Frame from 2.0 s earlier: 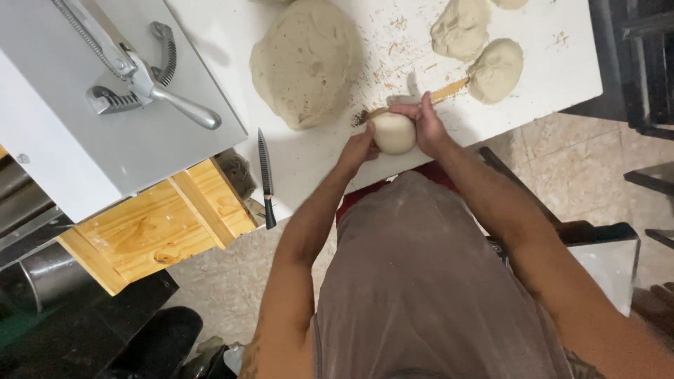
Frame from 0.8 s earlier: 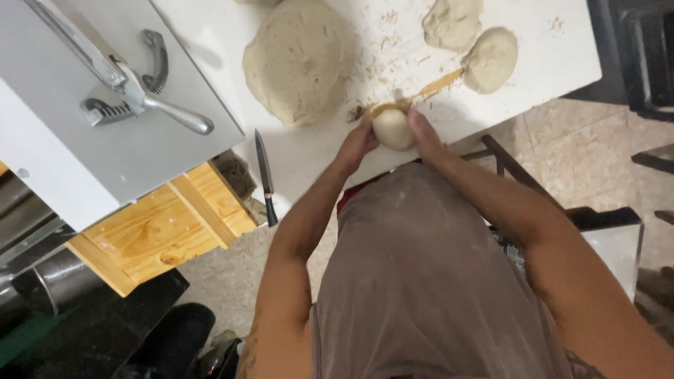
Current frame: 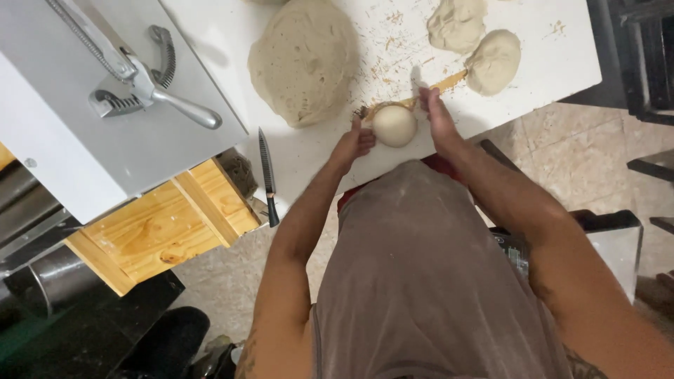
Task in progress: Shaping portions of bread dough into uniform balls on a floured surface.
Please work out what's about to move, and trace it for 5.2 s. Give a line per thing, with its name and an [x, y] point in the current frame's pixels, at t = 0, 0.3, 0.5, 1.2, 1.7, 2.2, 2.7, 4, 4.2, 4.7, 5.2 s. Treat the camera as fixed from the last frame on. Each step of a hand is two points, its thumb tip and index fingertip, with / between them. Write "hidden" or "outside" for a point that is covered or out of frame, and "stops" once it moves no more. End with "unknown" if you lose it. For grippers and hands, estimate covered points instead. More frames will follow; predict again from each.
left hand: [355, 116]/[373, 130] [353, 116]/[368, 128] [356, 113]/[379, 127] [354, 123]/[367, 132] [360, 116]/[376, 126] [362, 111]/[371, 117] [359, 112]/[376, 128] [343, 117]/[356, 113] [349, 111]/[369, 102] [349, 116]/[359, 109] [370, 115]/[378, 106]
right hand: [442, 90]/[418, 89] [442, 80]/[406, 93] [430, 86]/[389, 96] [436, 91]/[414, 92] [423, 88]/[378, 101] [417, 100]/[385, 110] [435, 87]/[408, 87] [436, 98]/[405, 99] [430, 85]/[380, 96] [437, 90]/[404, 95] [412, 100]/[379, 107]

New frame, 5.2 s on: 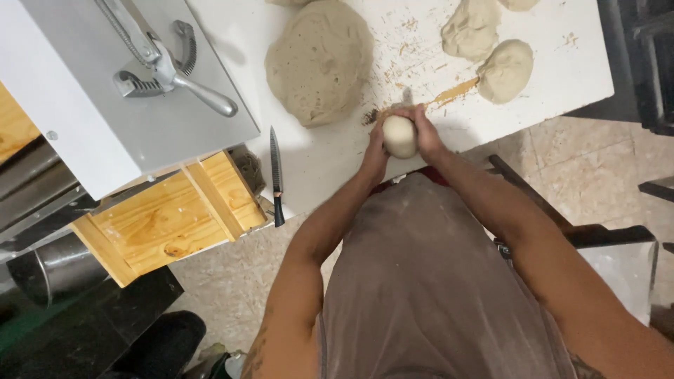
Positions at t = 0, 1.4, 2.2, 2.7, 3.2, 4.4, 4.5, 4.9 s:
small dough ball: [399, 136] [407, 135] [426, 3] outside hidden hidden hidden hidden
small dough portion: [471, 29] [471, 29] [471, 29] [471, 29] [465, 41] [397, 122] [397, 124] [407, 116]
left hand: [380, 118]/[389, 111] [393, 130]/[392, 119] [341, 134]/[346, 131] [336, 159]/[340, 161] [344, 155]/[344, 154] [370, 112]/[374, 111] [379, 111]/[376, 111] [378, 103]/[383, 100]
right hand: [423, 105]/[390, 111] [424, 119]/[414, 110] outside outside [474, 18]/[500, 3] [379, 144]/[376, 131] [407, 126]/[400, 115] [413, 94]/[413, 100]

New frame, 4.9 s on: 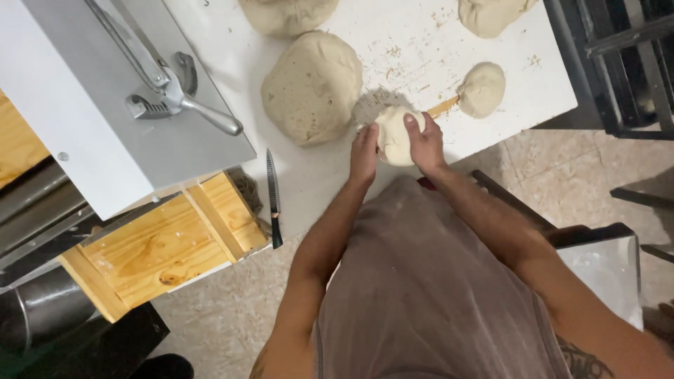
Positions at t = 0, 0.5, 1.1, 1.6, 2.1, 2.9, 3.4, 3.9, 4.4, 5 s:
small dough portion: [398, 136] [386, 128] [391, 155] [396, 149] stops
left hand: [374, 123]/[377, 121] [358, 116]/[377, 110] [375, 125]/[392, 132] [379, 120]/[363, 113] [370, 126]/[386, 123] [395, 153]/[384, 133] [388, 153]/[391, 151] [384, 135]/[381, 143] [391, 178]/[392, 162] [389, 143]/[390, 131]
right hand: [407, 113]/[406, 119] [415, 112]/[397, 110] [394, 117]/[389, 116] [415, 117]/[398, 134] [412, 115]/[390, 127] [397, 168]/[399, 157] [395, 158]/[401, 157] [403, 141]/[409, 140] [411, 180]/[397, 160] [396, 141]/[390, 129]

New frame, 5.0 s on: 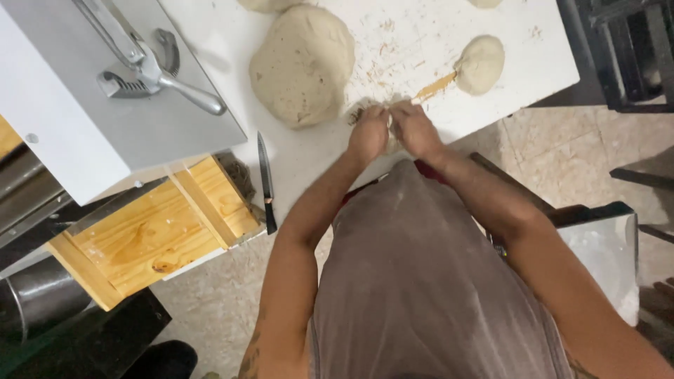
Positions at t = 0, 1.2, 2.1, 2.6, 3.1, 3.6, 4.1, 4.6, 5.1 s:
small dough portion: [391, 128] [386, 120] [383, 112] [380, 107] [384, 101] [382, 115] stops
left hand: [386, 126]/[387, 114] [380, 120]/[376, 122] [377, 120]/[375, 126] [380, 128]/[380, 125] [383, 115]/[381, 119] [371, 124]/[371, 123] [377, 117]/[376, 123] [382, 140]/[380, 135] [363, 124]/[362, 114]
right hand: [393, 123]/[386, 111] [386, 123]/[390, 123] [387, 129]/[395, 134] [385, 123]/[395, 123] [388, 116]/[395, 121] [394, 121]/[399, 127] [390, 119]/[393, 118] [388, 137]/[387, 128] [402, 127]/[406, 105]

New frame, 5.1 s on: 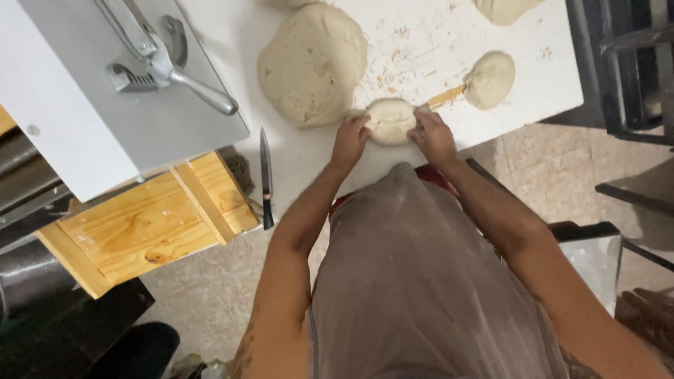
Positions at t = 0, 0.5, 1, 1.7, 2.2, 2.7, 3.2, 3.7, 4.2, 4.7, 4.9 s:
small dough portion: [390, 121] [388, 111] [387, 108] [387, 116] [430, 118] [396, 141] [397, 144] [395, 143] [393, 147] [392, 138] [393, 140]
left hand: [370, 127]/[369, 116] [385, 111]/[383, 112] [382, 120]/[381, 106] [366, 117]/[357, 115] [385, 116]/[399, 118] [389, 136]/[385, 148] [365, 138]/[373, 155] [370, 120]/[390, 134] [368, 129]/[377, 144] [353, 123]/[363, 132] [369, 127]/[376, 143]
right hand: [408, 134]/[415, 112] [392, 119]/[391, 112] [395, 122]/[398, 107] [418, 109]/[417, 99] [425, 119]/[436, 106] [418, 108]/[393, 113] [449, 96]/[424, 102] [393, 124]/[392, 124] [419, 102]/[393, 118] [432, 112]/[410, 117] [434, 98]/[397, 104]

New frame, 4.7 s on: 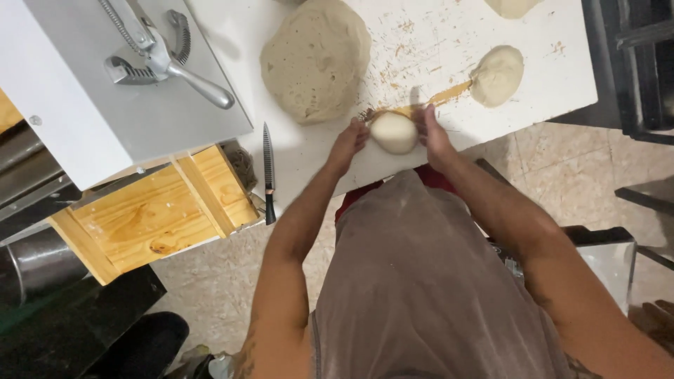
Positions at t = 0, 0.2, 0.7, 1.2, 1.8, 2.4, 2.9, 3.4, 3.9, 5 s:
left hand: [354, 117]/[365, 126] [370, 121]/[379, 137] [370, 113]/[385, 126] [367, 119]/[375, 131] [361, 115]/[376, 135] [368, 112]/[384, 133] [375, 115]/[385, 123] [363, 126]/[373, 131] [379, 106]/[393, 117] [384, 103]/[387, 117]
right hand: [434, 105]/[413, 110] [435, 90]/[399, 97] [411, 109]/[387, 108] [449, 85]/[414, 92] [443, 91]/[409, 98] [446, 88]/[401, 94] [411, 102]/[391, 109] [455, 91]/[415, 97] [437, 91]/[397, 95] [442, 98]/[402, 104]

